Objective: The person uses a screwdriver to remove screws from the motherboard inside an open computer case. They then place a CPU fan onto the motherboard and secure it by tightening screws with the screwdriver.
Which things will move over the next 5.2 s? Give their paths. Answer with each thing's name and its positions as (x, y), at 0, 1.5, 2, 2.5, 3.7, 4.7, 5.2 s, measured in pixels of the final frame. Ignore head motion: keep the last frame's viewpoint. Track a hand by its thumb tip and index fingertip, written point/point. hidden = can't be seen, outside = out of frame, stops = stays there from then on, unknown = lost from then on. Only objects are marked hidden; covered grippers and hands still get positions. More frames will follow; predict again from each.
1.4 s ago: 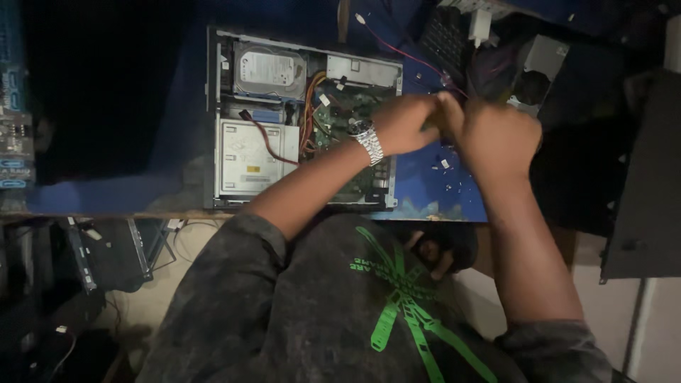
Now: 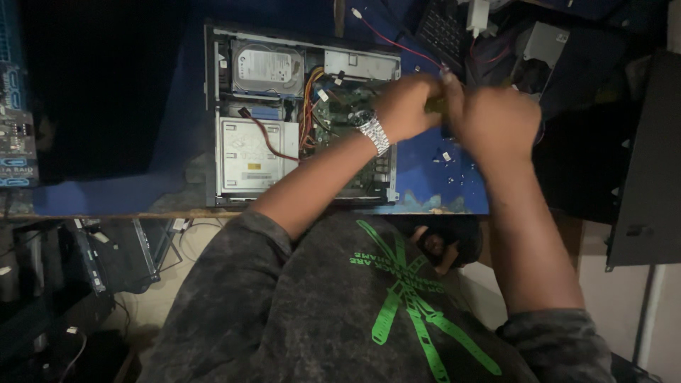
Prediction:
yellow screwdriver: (436, 105) (460, 109) (479, 170) (494, 226) (515, 223) (465, 193) (460, 195)
left hand: (440, 113)/(450, 89) (448, 117)/(464, 100) (444, 153)/(442, 146) (495, 204)/(510, 198) (502, 180)/(503, 175) (422, 138)/(423, 129) (416, 139)/(418, 131)
right hand: (452, 92)/(481, 107) (455, 110)/(466, 94) (525, 198)/(532, 192) (478, 237)/(476, 237) (514, 240)/(503, 245) (477, 212)/(488, 222) (475, 220)/(479, 231)

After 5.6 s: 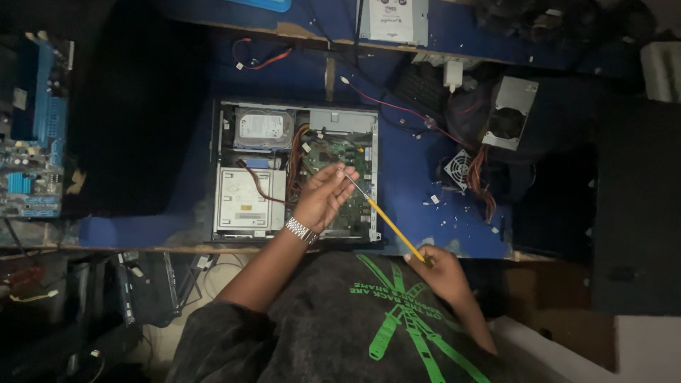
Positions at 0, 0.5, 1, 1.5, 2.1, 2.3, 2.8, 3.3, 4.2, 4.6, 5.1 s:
yellow screwdriver: (396, 230) (382, 236) (364, 244) (350, 257) (340, 257) (342, 260) (342, 259) (339, 268) (362, 189) (345, 134) (338, 112)
small silver screw: (344, 173) (330, 180) (311, 190) (304, 201) (298, 191) hidden hidden hidden hidden hidden hidden
left hand: (339, 174)/(343, 167) (324, 179)/(328, 173) (306, 188)/(310, 184) (300, 198)/(303, 194) (306, 200)/(303, 189) (297, 192)/(295, 182) (300, 188)/(304, 189) (306, 196)/(312, 197) (320, 220)/(323, 217) (320, 216)/(323, 212) (319, 209)/(322, 206)
right hand: (406, 259)/(413, 267) (396, 263)/(397, 267) (379, 273)/(379, 276) (363, 282)/(360, 284) (362, 287)/(359, 280) (362, 294)/(362, 278) (355, 313)/(364, 298) (333, 316)/(344, 304) (379, 212)/(393, 203) (359, 142)/(370, 125) (347, 110)/(351, 94)

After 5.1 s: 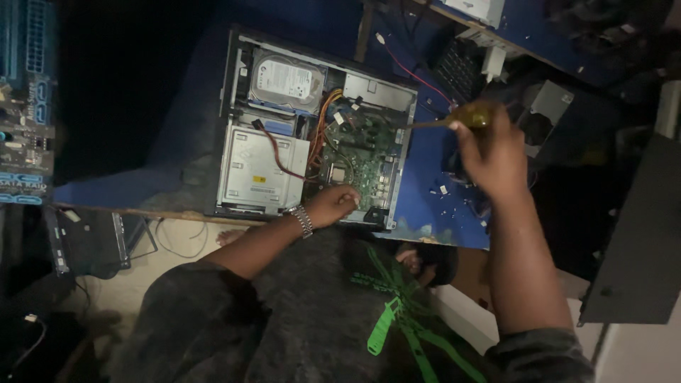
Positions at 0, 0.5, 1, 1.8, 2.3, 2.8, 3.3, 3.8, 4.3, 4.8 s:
yellow screwdriver: (447, 122) (442, 109) (443, 102) (442, 99) (443, 97) (449, 92) (463, 99) (466, 96) (470, 94) (472, 90)
left hand: (360, 204)/(361, 201) (361, 200)/(364, 196) (362, 196)/(366, 193) (363, 191)/(365, 192) (363, 190)/(366, 191) (409, 125)/(409, 121) (470, 111)/(464, 103) (476, 97)/(474, 82) (486, 98)/(487, 75) (475, 100)/(480, 76)
right hand: (459, 123)/(471, 107) (455, 100)/(468, 84) (462, 88)/(471, 76) (459, 85)/(469, 73) (454, 86)/(466, 73) (454, 69)/(483, 57) (477, 74)/(490, 55) (477, 75)/(504, 94) (483, 63)/(508, 77) (480, 58)/(506, 73)

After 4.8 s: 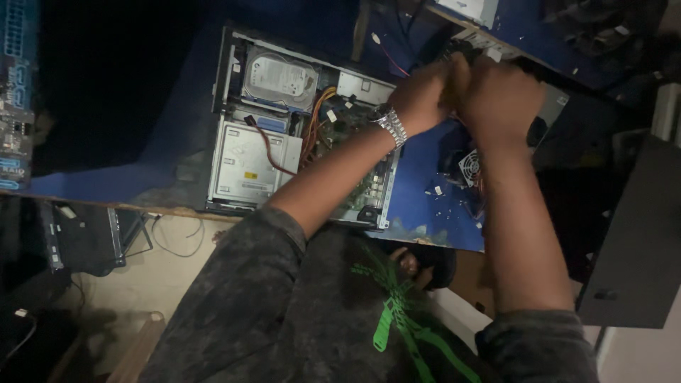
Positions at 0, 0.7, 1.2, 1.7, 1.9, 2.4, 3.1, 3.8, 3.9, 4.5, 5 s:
yellow screwdriver: (453, 90) (451, 96) (453, 94) (444, 91) (444, 95) (445, 101) (448, 116) (458, 253) (449, 259) (473, 274) (461, 284)
left hand: (457, 101)/(460, 77) (455, 99)/(458, 77) (453, 102)/(468, 81) (441, 97)/(448, 83) (434, 101)/(452, 81) (437, 111)/(460, 95) (437, 120)/(459, 99) (435, 235)/(437, 231) (438, 244)/(439, 239) (449, 229)/(449, 223) (458, 212)/(460, 207)
right hand: (458, 58)/(486, 73) (466, 59)/(485, 73) (465, 74)/(470, 69) (445, 76)/(464, 77) (451, 88)/(455, 66) (452, 95)/(457, 84) (456, 103)/(470, 96) (465, 273)/(468, 265) (444, 275)/(445, 267) (463, 281)/(454, 291) (453, 293)/(444, 298)

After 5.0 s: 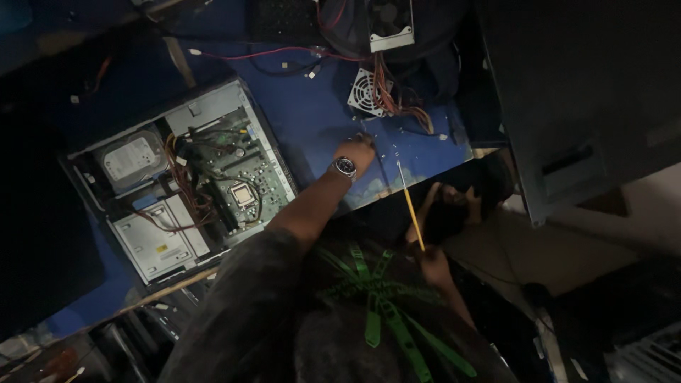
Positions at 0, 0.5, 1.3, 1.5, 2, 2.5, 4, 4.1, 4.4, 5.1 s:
yellow screwdriver: (415, 222) (413, 197) (322, 181) (318, 187) (323, 191) (305, 210) (197, 258) (212, 252) (222, 236) (177, 218)
small silver screw: hidden hidden (222, 167) (230, 170) (239, 182) (227, 203) hidden hidden hidden hidden
left hand: (367, 151)/(370, 143) (368, 177)/(365, 173) (219, 180)/(221, 166) (224, 181)/(226, 167) (231, 188)/(233, 175) (220, 207)/(224, 197) (155, 192)/(182, 189) (158, 185)/(168, 177) (178, 179)/(164, 143) (175, 195)/(163, 174)
right hand: (406, 238)/(405, 246) (400, 223)/(403, 236) (346, 199)/(351, 196) (339, 202)/(348, 199) (345, 206)/(353, 204) (331, 223)/(338, 215) (231, 296)/(233, 280) (243, 281)/(246, 268) (250, 268)/(261, 257) (204, 231)/(198, 220)

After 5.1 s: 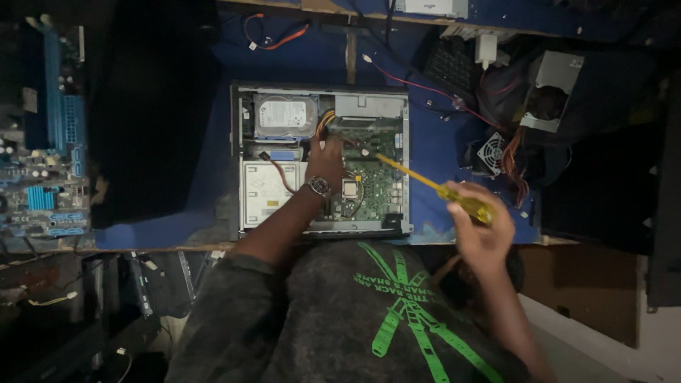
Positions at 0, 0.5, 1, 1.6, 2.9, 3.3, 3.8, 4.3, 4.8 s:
yellow screwdriver: (431, 184) (390, 144) (384, 135) (381, 135) (345, 101) (345, 104) (344, 101) (351, 96) (346, 104)
left hand: (341, 166)/(338, 144) (339, 164)/(334, 155) (341, 160)/(336, 152) (338, 160)/(334, 155) (351, 108)/(354, 103) (358, 102)/(359, 89) (358, 101)/(346, 72) (362, 108)/(353, 65) (360, 106)/(345, 66)
right hand: (452, 204)/(461, 193) (406, 156)/(412, 143) (397, 147)/(400, 133) (394, 146)/(398, 132) (363, 122)/(350, 97) (341, 114)/(342, 88) (351, 116)/(344, 106) (373, 112)/(357, 106) (364, 107)/(350, 93)

